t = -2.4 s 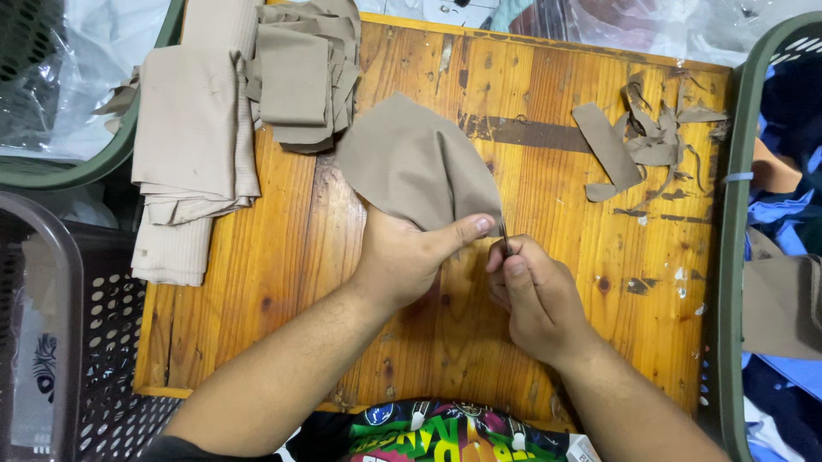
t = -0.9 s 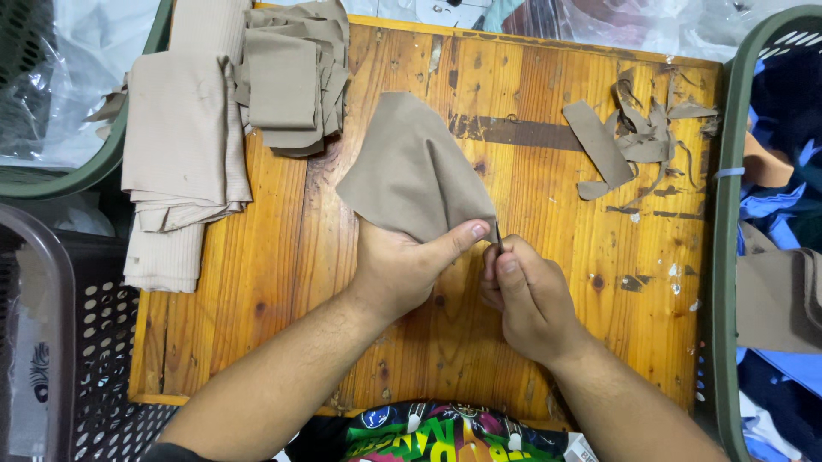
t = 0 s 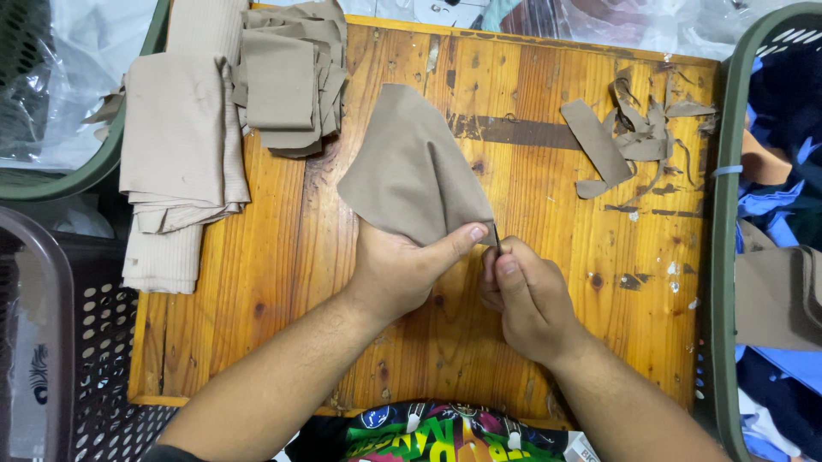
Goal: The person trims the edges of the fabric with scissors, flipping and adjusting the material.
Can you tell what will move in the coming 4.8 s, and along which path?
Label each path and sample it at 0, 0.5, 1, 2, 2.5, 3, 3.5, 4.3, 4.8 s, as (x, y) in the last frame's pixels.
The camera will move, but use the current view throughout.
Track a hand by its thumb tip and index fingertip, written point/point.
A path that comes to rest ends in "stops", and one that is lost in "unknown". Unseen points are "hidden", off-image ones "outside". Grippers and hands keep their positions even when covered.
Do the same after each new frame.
taupe fabric piece: (414, 169) (418, 173) (421, 175) (421, 176) (467, 199) (442, 209) (444, 222) (418, 197) (420, 200)
black thread snips: (497, 240) (497, 244) (502, 242) (511, 244) (569, 232) (577, 233) (578, 222) (512, 252) (505, 251)
left hand: (493, 236)/(446, 184) (491, 245)/(459, 204) (492, 242)/(469, 206) (486, 242)/(476, 218) (507, 269)/(497, 207) (443, 227)/(452, 192) (485, 234)/(479, 217) (488, 247)/(490, 222) (501, 244)/(466, 205)
right hand: (509, 256)/(483, 282) (514, 253)/(482, 276) (515, 253)/(489, 280) (528, 252)/(492, 269) (520, 235)/(532, 234) (521, 227)/(532, 226) (550, 227)/(530, 217) (523, 268)/(508, 267) (514, 264)/(500, 277)

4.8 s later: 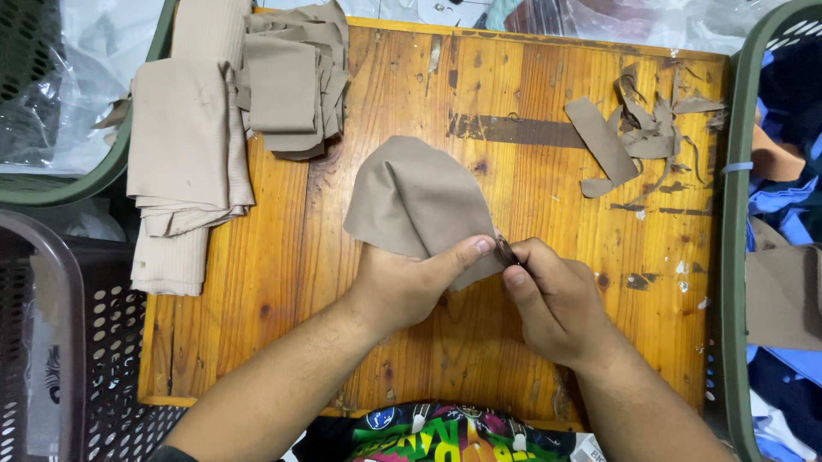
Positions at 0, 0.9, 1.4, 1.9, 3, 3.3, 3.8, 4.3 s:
taupe fabric piece: (421, 203) (423, 206) (422, 208) (426, 209) (434, 187) (434, 188) (534, 262) (506, 273)
black thread snips: (507, 253) (509, 254) (512, 254) (510, 254) (558, 241) (551, 235) (657, 199) (590, 212)
left hand: (503, 246)/(468, 206) (501, 256)/(467, 213) (501, 255)/(459, 209) (489, 241)/(459, 194) (485, 236)/(482, 225) (457, 233)/(462, 212) (498, 320)/(525, 300) (512, 247)/(518, 237)
right hand: (517, 266)/(503, 278) (519, 265)/(503, 282) (515, 265)/(509, 276) (515, 269)/(511, 276) (530, 247)/(526, 229) (536, 255)/(524, 234) (602, 210)/(621, 192) (553, 240)/(552, 222)

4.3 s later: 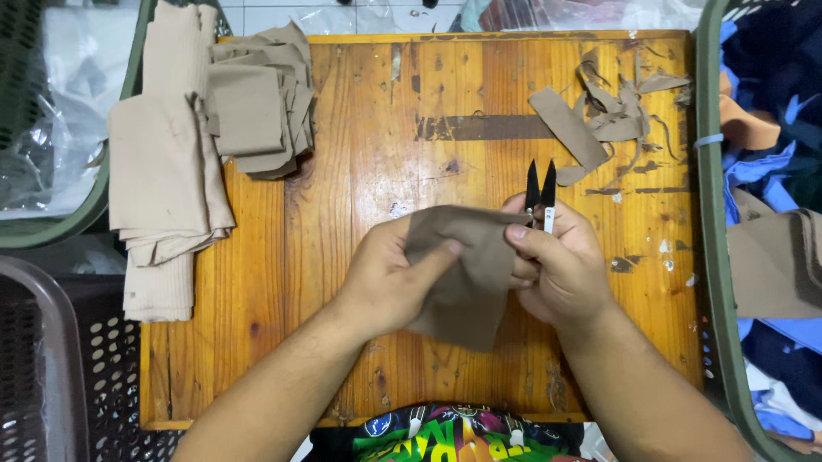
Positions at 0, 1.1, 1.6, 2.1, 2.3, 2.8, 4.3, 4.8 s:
taupe fabric piece: (465, 269) (411, 246) (415, 251) (415, 253) (416, 252) (416, 253) (422, 258) (425, 261)
black thread snips: (541, 200) (481, 249) (468, 260) (468, 265) (467, 265) (469, 265) (480, 257) (481, 265)
left hand: (466, 243)/(473, 233) (444, 248)/(445, 228) (445, 259)/(443, 248) (448, 266)/(446, 255) (448, 269)/(449, 258) (449, 272)/(449, 260) (449, 253)/(458, 247) (455, 257)/(464, 255)
right hand: (507, 232)/(506, 215) (477, 263)/(459, 253) (470, 266)/(452, 274) (466, 268)/(457, 282) (468, 269)/(459, 286) (470, 272)/(463, 291) (479, 258)/(469, 276) (476, 268)/(469, 284)

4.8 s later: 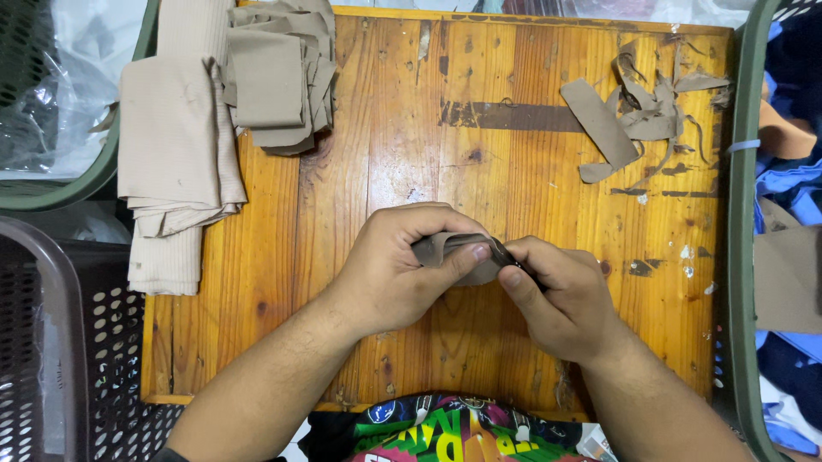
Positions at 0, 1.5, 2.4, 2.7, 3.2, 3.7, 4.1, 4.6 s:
taupe fabric piece: (456, 252) (457, 248) (460, 251) (461, 256) (465, 266) (464, 267) (466, 290) (462, 276)
left hand: (488, 250)/(497, 248) (483, 240)/(491, 238) (494, 249)/(501, 247) (495, 260)/(502, 258) (492, 274)/(499, 275) (495, 273)/(501, 274) (486, 252)/(498, 253) (477, 246)/(486, 234)
right hand: (508, 262)/(496, 279) (515, 257)/(506, 274) (506, 264)/(499, 279) (507, 265)/(496, 279) (506, 271)/(498, 287) (505, 273)/(497, 289) (516, 260)/(503, 282) (526, 264)/(513, 254)

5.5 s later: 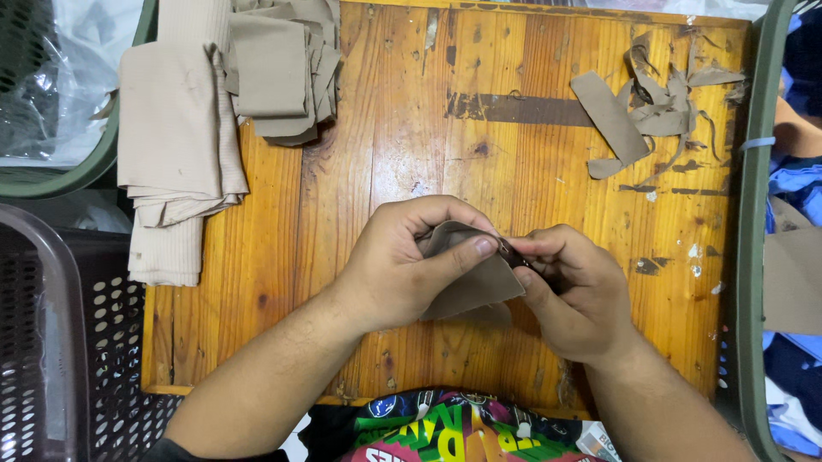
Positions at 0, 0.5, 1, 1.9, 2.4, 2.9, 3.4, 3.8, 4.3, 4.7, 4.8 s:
taupe fabric piece: (473, 277) (473, 278) (473, 277) (465, 291) (465, 299) (459, 296) (460, 302) (458, 308) (466, 306) (487, 300) (489, 293)
black thread snips: (518, 257) (517, 252) (516, 250) (520, 263) (517, 262) (536, 219) (514, 253) (510, 253) (528, 241) (572, 214) (583, 186)
left hand: (490, 244)/(497, 235) (490, 244)/(498, 232) (488, 239)/(496, 230) (478, 248)/(492, 260) (482, 256)/(496, 273) (477, 240)/(490, 245) (481, 248)/(490, 258) (485, 255)/(496, 265) (493, 262)/(506, 276) (478, 262)/(491, 277) (476, 248)/(488, 265)
right hand: (519, 272)/(513, 249) (514, 263)/(513, 243) (520, 257)/(516, 243) (513, 270)/(510, 255) (510, 269)/(507, 257) (548, 233)/(541, 215) (523, 257)/(512, 242) (514, 262)/(507, 250) (530, 244)/(523, 232) (583, 210)/(565, 197) (593, 180)/(571, 161)

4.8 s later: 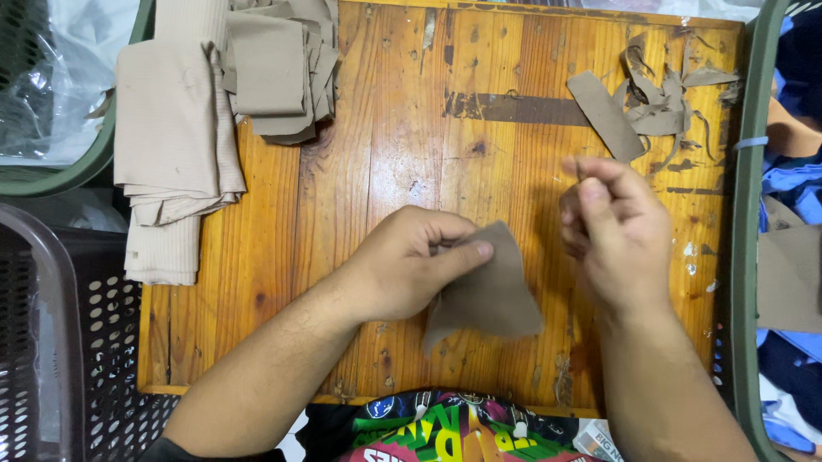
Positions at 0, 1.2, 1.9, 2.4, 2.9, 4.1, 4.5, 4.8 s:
taupe fabric piece: (488, 290) (470, 214) (443, 224) (443, 221) (431, 223) (511, 170) (527, 192) (541, 257)
black thread snips: (581, 184) (585, 234) (517, 236) (525, 243) (508, 247) (634, 219) (669, 209) (644, 227)
left hand: (475, 245)/(487, 262) (473, 217)/(470, 191) (480, 226)/(466, 197) (474, 228)/(436, 190) (486, 233)/(486, 227) (342, 127)/(355, 113) (508, 237)/(466, 151) (480, 250)/(509, 204)
right hand: (591, 178)/(569, 159) (619, 230)/(532, 214) (525, 250)/(516, 225) (535, 258)/(529, 238) (517, 265)/(516, 248) (602, 182)/(602, 172) (596, 242)/(591, 175) (631, 264)/(584, 152)

